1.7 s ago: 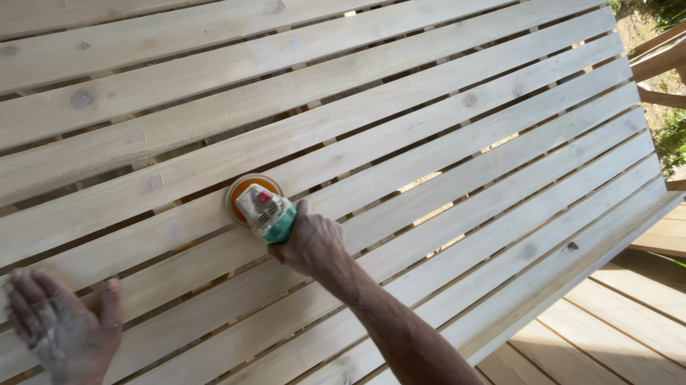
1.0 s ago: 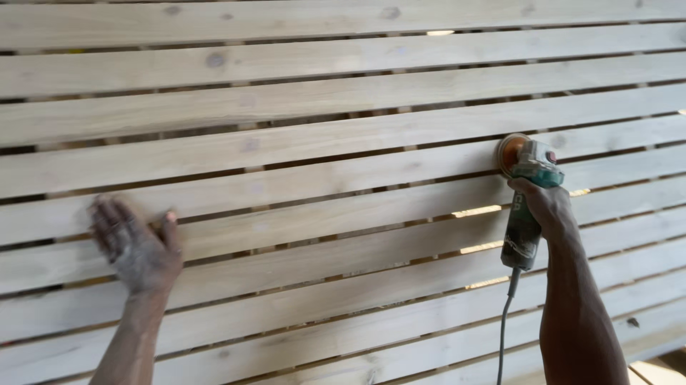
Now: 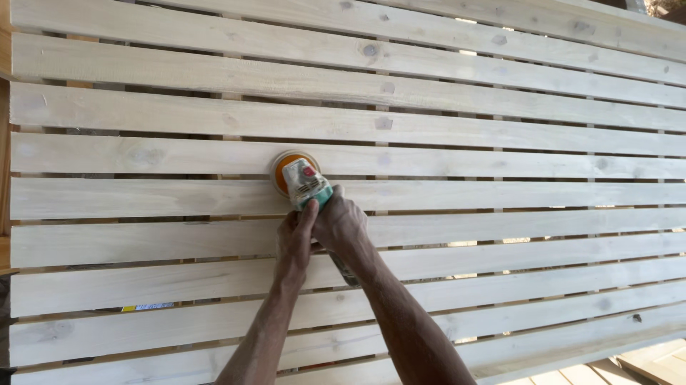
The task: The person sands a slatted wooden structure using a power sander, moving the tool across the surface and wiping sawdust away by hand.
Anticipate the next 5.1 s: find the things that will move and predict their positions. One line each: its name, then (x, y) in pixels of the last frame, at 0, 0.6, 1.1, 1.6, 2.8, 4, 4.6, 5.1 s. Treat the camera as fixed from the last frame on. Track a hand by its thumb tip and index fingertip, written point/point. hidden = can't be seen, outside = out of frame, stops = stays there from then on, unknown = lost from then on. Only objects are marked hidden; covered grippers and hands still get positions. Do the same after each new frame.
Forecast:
green power sander with orange disc: (311, 192) (421, 199) (391, 196) (371, 195) (226, 182) (589, 193) (622, 207) (554, 229)
left hand: (315, 205)/(318, 209) (425, 198)/(416, 194) (396, 200)/(397, 197) (371, 195)/(365, 198) (212, 189)/(231, 180) (402, 192)/(366, 156) (389, 188)/(355, 156) (434, 213)/(409, 175)
right hand: (310, 210)/(334, 204) (402, 201)/(409, 206) (380, 205)/(407, 204) (354, 205)/(374, 207) (212, 203)/(246, 200) (577, 192)/(575, 193) (611, 202)/(611, 199) (544, 233)/(544, 230)

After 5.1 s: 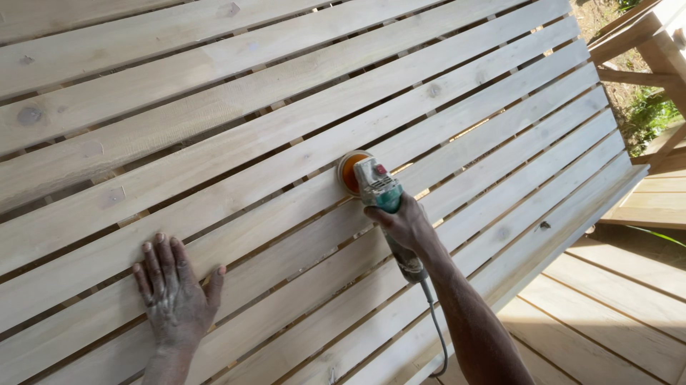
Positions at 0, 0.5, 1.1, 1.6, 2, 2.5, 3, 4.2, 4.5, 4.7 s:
green power sander with orange disc: (384, 197) (445, 155) (239, 261) outside outside outside outside (345, 235) (424, 186) (465, 167)
left hand: (217, 270)/(166, 240) (234, 266)/(186, 231) (209, 330)/(212, 305) outside outside outside outside (331, 267)/(330, 261) (332, 263)/(302, 230) (323, 263)/(290, 227)
right hand: (371, 211)/(380, 200) (427, 162)/(433, 155) (221, 286)/(244, 266) outside outside outside outside (330, 259)/(344, 238) (409, 198)/(415, 192) (450, 173)/(453, 170)

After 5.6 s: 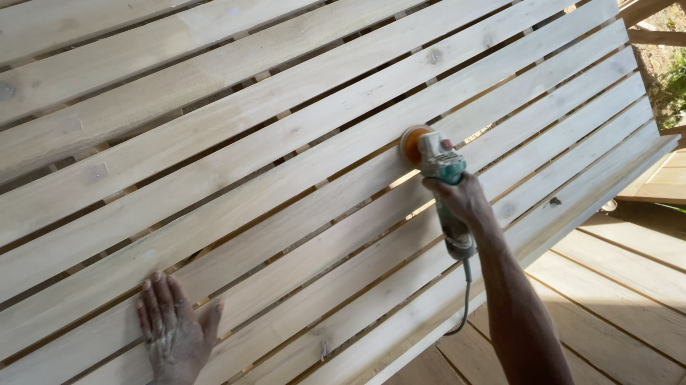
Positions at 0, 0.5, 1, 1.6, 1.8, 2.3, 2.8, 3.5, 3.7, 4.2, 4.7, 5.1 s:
green power sander with orange disc: (444, 173) (401, 185) (215, 299) outside outside outside outside outside outside (204, 356) (394, 252) (495, 191)
left hand: (217, 305)/(162, 276) (153, 341)/(80, 346) (190, 378)/(201, 340) outside outside outside outside outside outside (207, 380)/(228, 347) (293, 314)/(271, 285) (259, 295)/(212, 264)
right hand: (428, 185)/(437, 183) (386, 197)/(395, 194) (199, 328)/(227, 305) outside outside outside outside outside outside outside/(214, 351) (379, 266)/(389, 255) (481, 195)/(485, 189)

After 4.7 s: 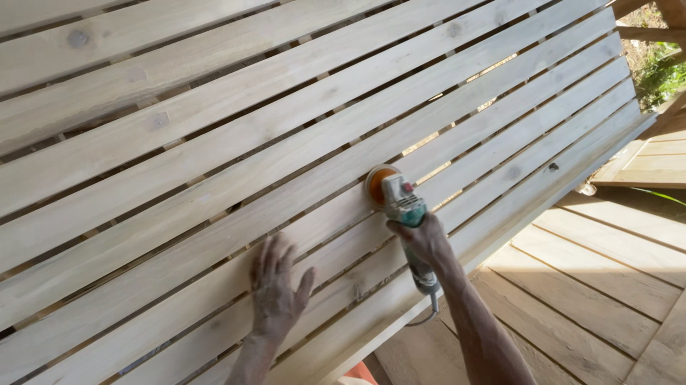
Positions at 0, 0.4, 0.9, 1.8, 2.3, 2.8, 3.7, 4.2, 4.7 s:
green power sander with orange disc: (406, 213) (504, 158) (456, 156) (175, 364) outside outside outside outside outside
left hand: (312, 267)/(288, 241) (278, 249)/(232, 218) (314, 249)/(283, 214) outside/(198, 360) outside outside outside outside outside
right hand: (392, 226)/(400, 217) (490, 161)/(493, 156) (441, 165)/(445, 162) outside/(195, 353) outside outside outside outside outside

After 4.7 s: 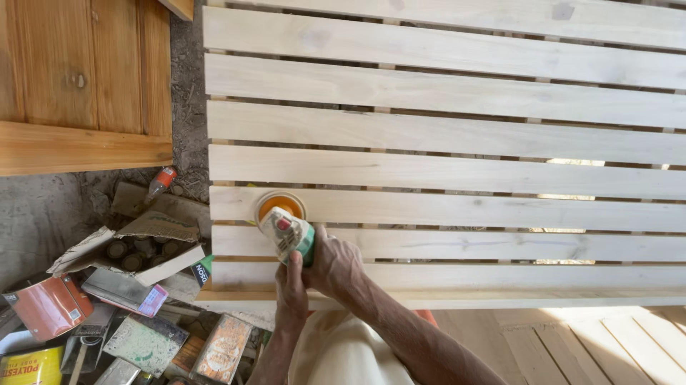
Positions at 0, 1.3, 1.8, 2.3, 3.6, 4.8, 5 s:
green power sander with orange disc: (294, 237) (615, 234) outside (640, 247) (305, 241) (287, 270) (316, 274)
left hand: (293, 253)/(302, 237) (634, 245)/(592, 244) (499, 236)/(501, 200) (456, 220)/(423, 189) (309, 259)/(321, 252) (295, 289)/(306, 284) (326, 293)/(333, 290)
right hand: (295, 268)/(316, 238) (594, 247)/(597, 237) (681, 243)/(678, 242) (623, 253)/(624, 250) (314, 271)/(323, 232) (302, 293)/(316, 264) (333, 296)/(339, 266)

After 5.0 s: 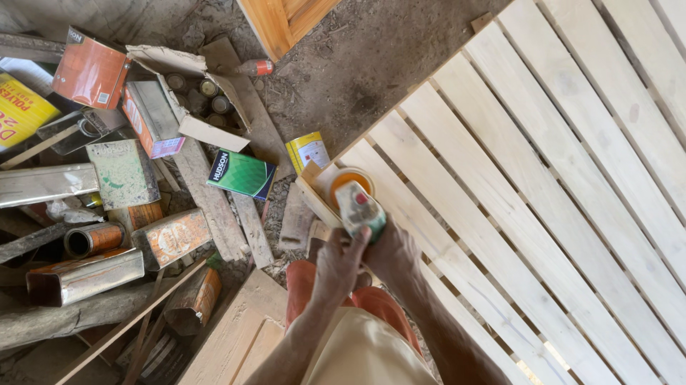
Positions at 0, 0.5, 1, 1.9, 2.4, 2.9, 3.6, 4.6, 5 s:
green power sander with orange disc: (361, 211) (346, 189) (374, 222) (456, 337) outside outside outside outside outside
left hand: (362, 229)/(356, 235) (347, 207)/(343, 214) (375, 239)/(366, 237) (463, 363)/(442, 336) outside outside outside (563, 271)/(561, 213) (584, 275)/(595, 229)
right hand: (357, 239)/(380, 223) (340, 219)/(368, 204) (366, 251)/(392, 234) (452, 366)/(474, 352) outside outside outside outside outside

